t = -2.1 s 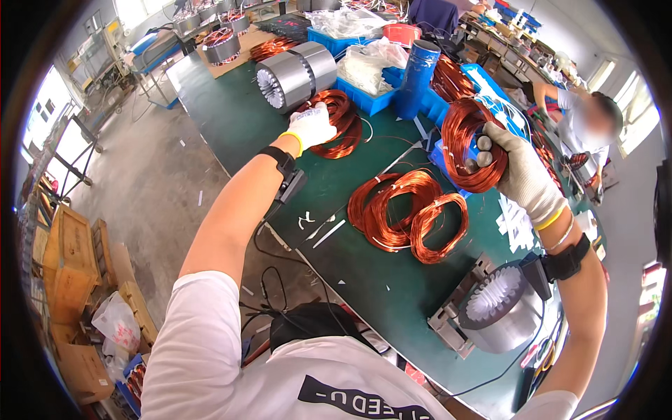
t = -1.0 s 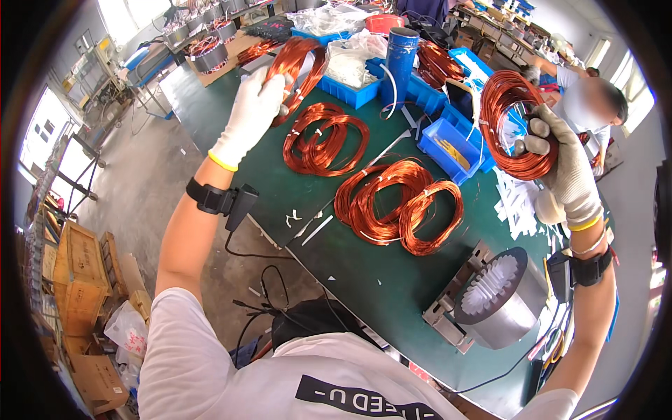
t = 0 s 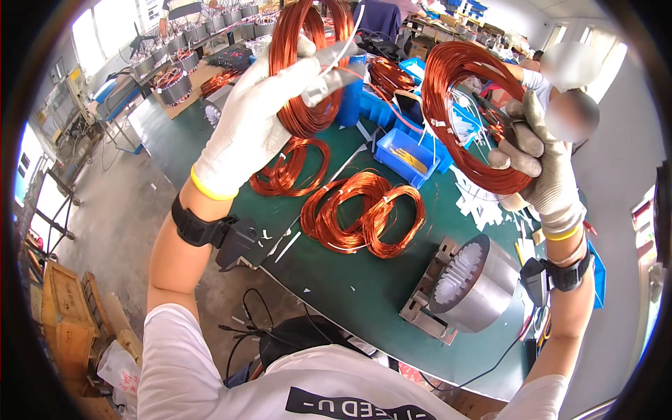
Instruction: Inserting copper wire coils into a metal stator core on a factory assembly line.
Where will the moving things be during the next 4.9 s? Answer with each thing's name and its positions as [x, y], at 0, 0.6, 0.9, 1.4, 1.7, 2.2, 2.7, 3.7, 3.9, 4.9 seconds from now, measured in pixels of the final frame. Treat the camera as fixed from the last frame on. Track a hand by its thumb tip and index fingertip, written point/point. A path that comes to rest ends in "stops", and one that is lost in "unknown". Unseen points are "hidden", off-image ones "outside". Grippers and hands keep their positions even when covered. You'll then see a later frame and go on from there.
thick copper wire coil bundle: [475, 115] [462, 137] [439, 148] [412, 169] [357, 141] [341, 161] [351, 164] [403, 153] [314, 150] [303, 252]
tied copper wire coil bundle: [311, 65] [279, 98] [274, 91] [374, 156] [324, 142] [303, 168] [291, 173] [152, 202] [138, 250] [235, 209]
left hand: [301, 59]/[325, 39] [253, 75]/[290, 61] [255, 31]/[294, 34] [392, 111]/[409, 115] [314, 89]/[333, 104] [275, 126]/[313, 133] [292, 105]/[336, 101] [79, 210]/[101, 193] [83, 254]/[103, 238] [189, 267]/[235, 247]
right hand: [533, 95]/[516, 110] [492, 91]/[487, 109] [464, 96]/[456, 109] [402, 144]/[382, 125] [339, 235]/[377, 200] [528, 204]/[513, 166] [353, 197]/[334, 196] [421, 112]/[434, 131] [325, 120]/[346, 119] [420, 373]/[443, 331]

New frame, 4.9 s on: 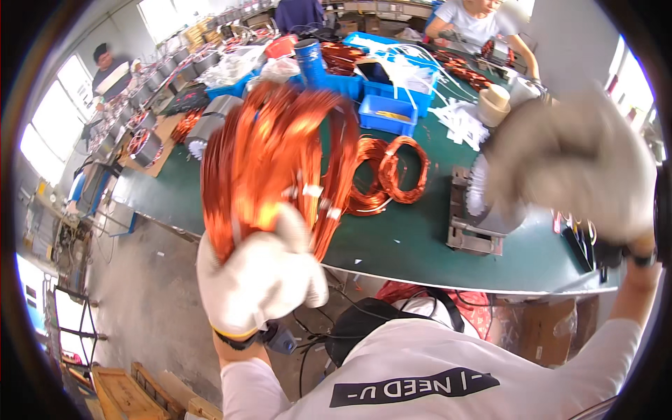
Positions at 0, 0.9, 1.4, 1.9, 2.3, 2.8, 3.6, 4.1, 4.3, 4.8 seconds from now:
thick copper wire coil bundle: [362, 173] [389, 164] [356, 153] [383, 154] stops
tied copper wire coil bundle: [278, 173] [537, 218] [516, 202] [516, 202] [516, 202] [516, 202] [513, 180] stops
single copper wire coil: hidden hidden hidden hidden hidden hidden [523, 181] [529, 260] [522, 264] [508, 245]
steel stator core with white slot liners: [494, 199] [494, 199] [494, 199] [494, 199] [490, 187] [461, 184] [475, 181] stops
small dark brown pad: hidden hidden hidden hidden [496, 249] [518, 167] [549, 151] [546, 223] [541, 227] [557, 276]
left hand: [256, 242]/[294, 205] [361, 214]/[370, 173] [349, 188]/[334, 173] [362, 211]/[352, 158] [477, 237]/[456, 189] [453, 226]/[427, 184] [470, 218]/[449, 181] [525, 254]/[524, 254] [509, 242]/[502, 276] [479, 222]/[469, 263]
right hand: [513, 192]/[501, 190] [522, 244]/[523, 238] [535, 198]/[531, 182] [533, 196]/[534, 190] [480, 269]/[490, 247] [509, 196]/[505, 179] [537, 166]/[534, 159] [532, 244]/[527, 230] [522, 248]/[523, 229] [569, 279]/[566, 270]

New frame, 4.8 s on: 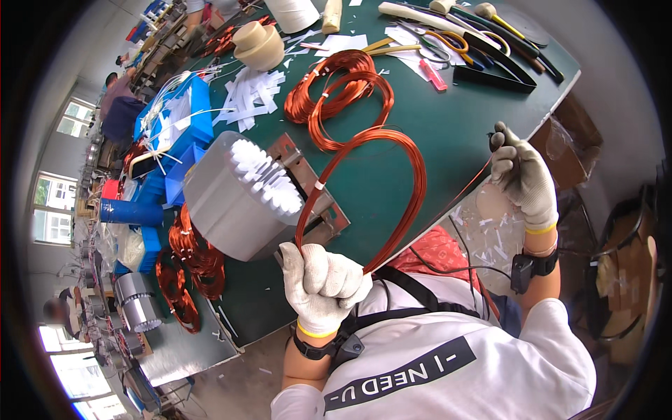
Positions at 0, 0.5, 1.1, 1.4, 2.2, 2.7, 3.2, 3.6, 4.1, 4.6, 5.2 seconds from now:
single copper wire coil: [361, 202] [387, 182] [343, 174] [303, 165] [361, 198] [371, 197] [346, 203] [363, 206] [399, 220] [377, 203] [370, 225]
small dark brown pad: [494, 142] [430, 216] [387, 225] [342, 217] [443, 80] [450, 73] stops
left hand: [277, 242]/[309, 290] [411, 238]/[401, 214] [372, 247]/[357, 244] [333, 246]/[315, 237] [273, 227]/[338, 262] [293, 221]/[325, 276] [258, 245]/[301, 291] [270, 240]/[305, 290] [304, 241]/[361, 279] [358, 255]/[340, 260] [341, 259]/[290, 206]
right hand: [514, 131]/[500, 124] [441, 329]/[388, 254] [426, 100]/[414, 82] [398, 157]/[402, 112] [437, 99]/[422, 76] [387, 251]/[361, 224] [467, 121]/[451, 115] [500, 140]/[487, 138] [418, 282]/[399, 273] [389, 271]/[373, 252] [391, 295]/[384, 290]

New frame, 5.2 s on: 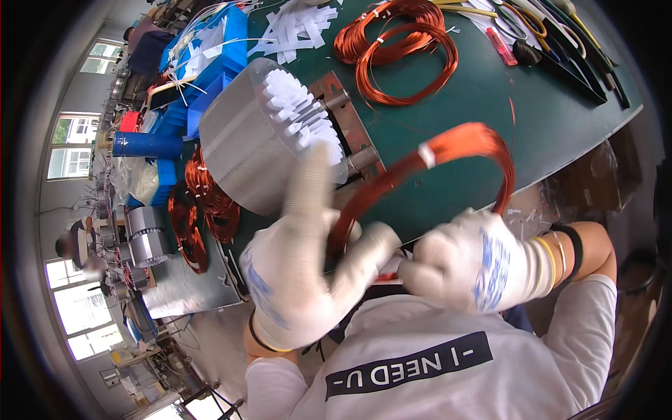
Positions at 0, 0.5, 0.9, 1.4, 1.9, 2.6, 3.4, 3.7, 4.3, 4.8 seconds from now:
single copper wire coil: [422, 199] [420, 193] [376, 51] [383, 128] [376, 137] [387, 60] [385, 62] [387, 46] [384, 54] [380, 62]
steel stator core with white slot liners: [273, 136] [273, 136] [276, 137] [276, 168] [274, 175] [276, 164] [291, 150] [289, 146] [284, 161] [277, 180]
left hand: [383, 234]/[333, 160] [339, 238]/[343, 202] [237, 239]/[228, 180] [262, 250]/[221, 222] [259, 173]/[261, 148] [197, 137]/[242, 138] [291, 254]/[290, 177] [139, 265]/[125, 220] [211, 219]/[191, 180] [217, 252]/[210, 195]
right hand: [424, 280]/[418, 274] [397, 247]/[351, 188] [375, 89]/[370, 23] [391, 187]/[350, 112] [393, 191]/[347, 117] [386, 97]/[378, 30] [389, 102]/[375, 30] [383, 74]/[381, 10] [393, 80]/[374, 23] [398, 77]/[376, 30]

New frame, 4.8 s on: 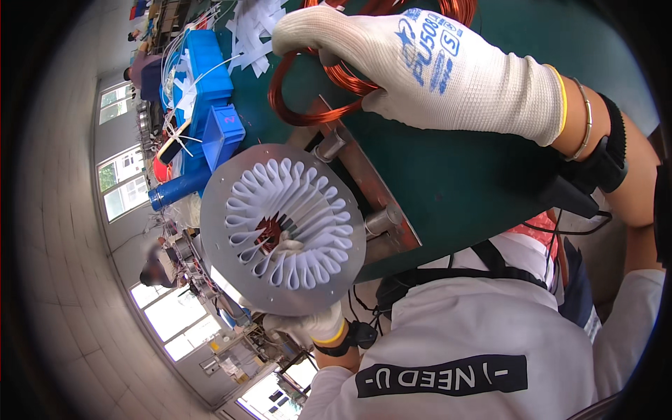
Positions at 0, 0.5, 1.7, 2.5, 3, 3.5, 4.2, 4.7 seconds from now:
single copper wire coil: [331, 71] [321, 99] [310, 100] [293, 114] [312, 151] [325, 141] [330, 145] [313, 158]
steel stator core with white slot liners: [284, 229] [288, 241] [279, 218] [277, 218] [276, 215] [269, 227] stops
left hand: [258, 294]/[240, 238] [273, 287]/[257, 236] [292, 276]/[274, 228] [303, 266]/[285, 224] [314, 266]/[295, 229] [319, 261]/[298, 226] [316, 237]/[288, 210] [292, 221]/[262, 206]
right hand: [373, 71]/[293, 36] [381, 112]/[302, 25] [364, 121]/[286, 44] [374, 134]/[268, 48] [361, 160]/[275, 113] [368, 176]/[278, 157] [357, 144]/[313, 128] [330, 173]/[289, 179]

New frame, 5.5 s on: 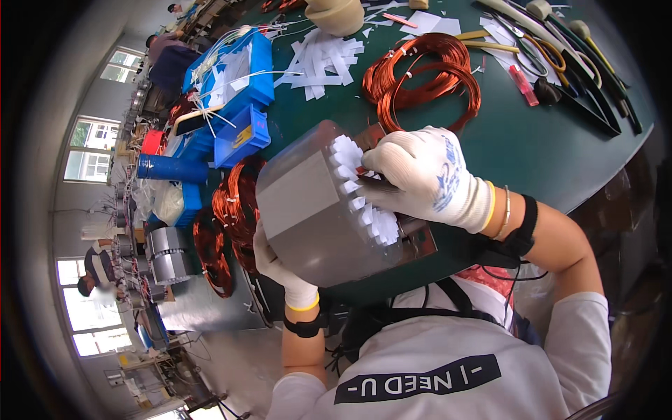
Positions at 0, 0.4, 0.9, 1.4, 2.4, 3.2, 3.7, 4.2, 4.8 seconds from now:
single copper wire coil: [362, 171] hidden hidden hidden [326, 193] [367, 147] hidden hidden [335, 182]
steel stator core with white slot liners: [328, 205] [328, 205] [328, 205] [328, 205] [328, 205] [336, 193] [346, 207] [363, 207] [397, 180]
left hand: [301, 229]/[276, 216] [300, 210]/[291, 205] [321, 221]/[282, 188] [326, 226]/[285, 187] [297, 214]/[277, 195] [269, 160]/[302, 167] [271, 142]/[291, 149] [265, 135]/[333, 105] [275, 153]/[276, 142]
right hand: [363, 190]/[374, 172] [394, 163]/[374, 154] [413, 171]/[373, 128] [416, 178]/[382, 141] [414, 145]/[418, 137] [345, 107]/[348, 133] [325, 98]/[326, 121] [317, 97]/[294, 133] [332, 82]/[342, 69]

